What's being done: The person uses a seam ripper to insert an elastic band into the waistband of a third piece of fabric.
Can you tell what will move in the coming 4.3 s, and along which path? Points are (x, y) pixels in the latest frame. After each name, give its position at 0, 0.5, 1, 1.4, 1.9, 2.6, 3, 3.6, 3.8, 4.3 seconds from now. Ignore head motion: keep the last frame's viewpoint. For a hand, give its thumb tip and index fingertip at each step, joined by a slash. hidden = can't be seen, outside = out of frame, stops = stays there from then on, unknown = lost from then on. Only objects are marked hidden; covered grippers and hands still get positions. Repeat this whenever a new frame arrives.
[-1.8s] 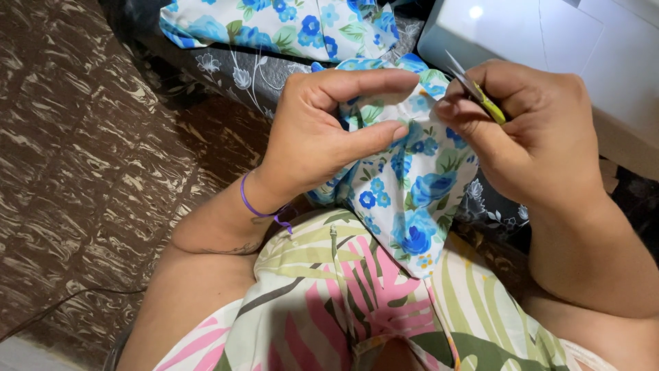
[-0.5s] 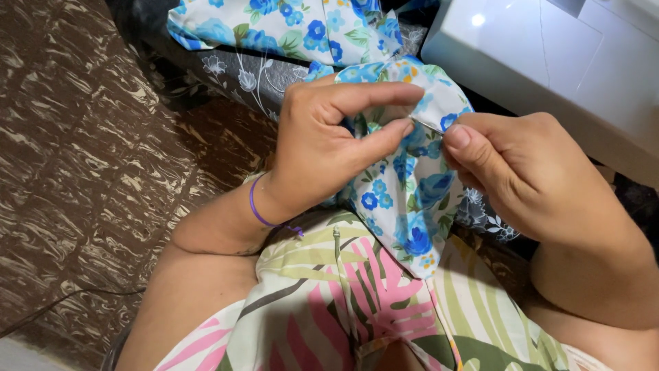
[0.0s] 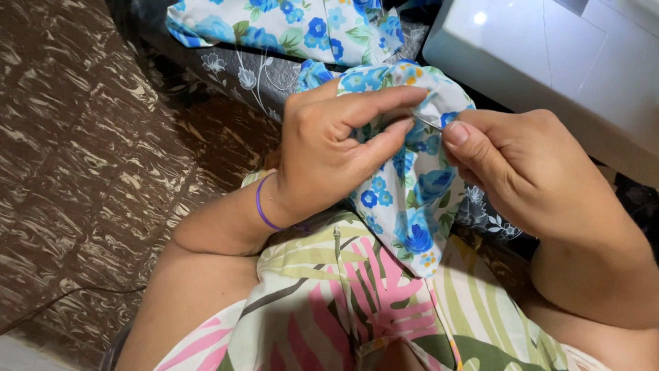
yellow thread snips: (437, 126) (437, 125) (436, 126) (435, 126) (438, 125) (437, 123) (434, 123) (435, 121) (469, 126) (479, 115)
left hand: (408, 115)/(421, 97) (408, 115)/(420, 93) (406, 115)/(418, 93) (408, 116)/(421, 95) (408, 111)/(421, 92) (408, 110)/(423, 92) (407, 112)/(422, 91) (405, 114)/(417, 92) (406, 118)/(410, 90) (412, 137)/(416, 103)
right hand: (452, 125)/(482, 180) (452, 121)/(478, 178) (449, 124)/(475, 179) (448, 123)/(476, 178) (450, 124)/(474, 178) (453, 120)/(474, 177) (446, 120)/(469, 175) (448, 119)/(469, 175) (427, 141)/(454, 137) (451, 131)/(438, 123)

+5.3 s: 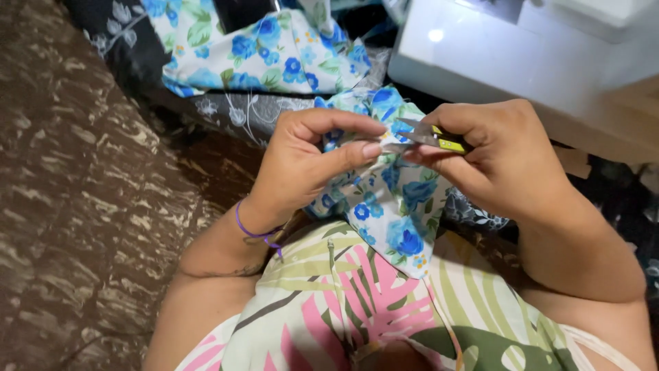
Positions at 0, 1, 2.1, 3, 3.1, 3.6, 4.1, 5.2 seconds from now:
blue floral fabric shorts: (391, 185) (492, 189) (486, 200) (502, 195) (504, 196) (505, 194) (504, 194) (499, 191)
yellow thread snips: (437, 138) (599, 180) (580, 265) (504, 265) (495, 263) (494, 261) stops
left hand: (381, 148)/(381, 130) (440, 181)/(448, 174) (444, 229)/(471, 230) (478, 244)/(481, 216) (478, 245)/(484, 215) (481, 249)/(487, 218) (477, 247)/(485, 220) (472, 244)/(481, 216)
right hand: (407, 154)/(415, 153) (565, 176)/(569, 190) (543, 232)/(569, 224) (511, 282)/(502, 256) (502, 277)/(496, 260) (499, 268)/(497, 263) (495, 265)/(495, 261) (493, 262)/(494, 260)

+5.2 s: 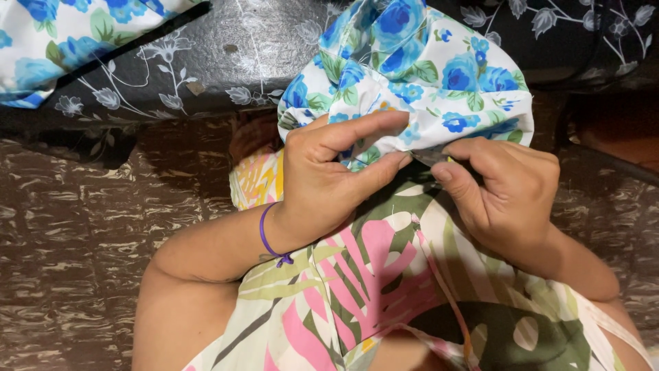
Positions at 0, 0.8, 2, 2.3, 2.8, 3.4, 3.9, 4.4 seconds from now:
yellow thread snips: (438, 157) (434, 154) (435, 151) (435, 151) (435, 147) (436, 147) (435, 147) (491, 149)
left hand: (404, 155)/(400, 120) (405, 149)/(409, 117) (404, 146)/(403, 115) (403, 145)/(402, 111) (405, 148)/(408, 116) (405, 148)/(417, 119) (406, 144)/(422, 121) (411, 156)/(415, 118)
right hand: (438, 162)/(445, 156) (438, 156)/(442, 155) (442, 149)/(442, 157) (442, 152)/(443, 156) (442, 148)/(443, 155) (442, 150)/(444, 157) (440, 150)/(440, 159) (434, 164)/(470, 95)

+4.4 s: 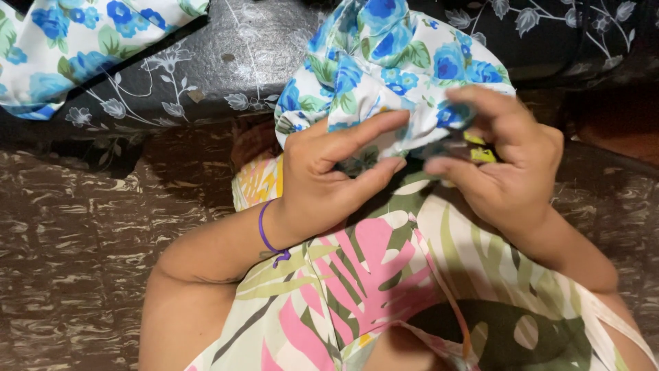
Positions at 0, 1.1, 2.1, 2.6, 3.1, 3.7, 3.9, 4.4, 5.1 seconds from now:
blue floral fabric shorts: (397, 78) (390, 71) (359, 31) (362, 26) (373, 47) (385, 32) (382, 31) (355, 49) (336, 94)
yellow thread snips: (470, 147) (479, 119) (508, 35) outside stops
left hand: (399, 158)/(401, 121) (368, 118)/(381, 83) outside unknown
right hand: (422, 166)/(454, 98) (434, 121)/(463, 83) (432, 90)/outside (478, 61)/(454, 49) (373, 1)/outside outside outside (388, 77)/(380, 58) (349, 165)/(335, 145)

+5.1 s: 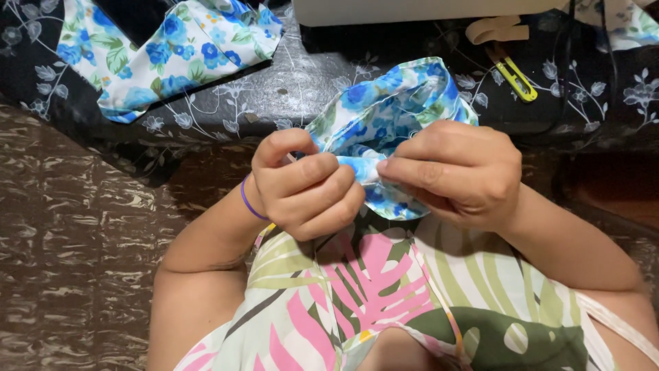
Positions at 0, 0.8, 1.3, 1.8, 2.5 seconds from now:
blue floral fabric shorts: (389, 134) (387, 144) (389, 146) (395, 139) (409, 91)
left hand: (350, 185)/(348, 190) (350, 209)/(353, 206) (349, 206)/(351, 205) (357, 184)/(348, 189) (368, 51)/(345, 32)
right hand: (393, 185)/(382, 171) (412, 162)/(388, 165) (432, 136)/(416, 140) (403, 244)/(397, 167) (452, 72)/(482, 59)

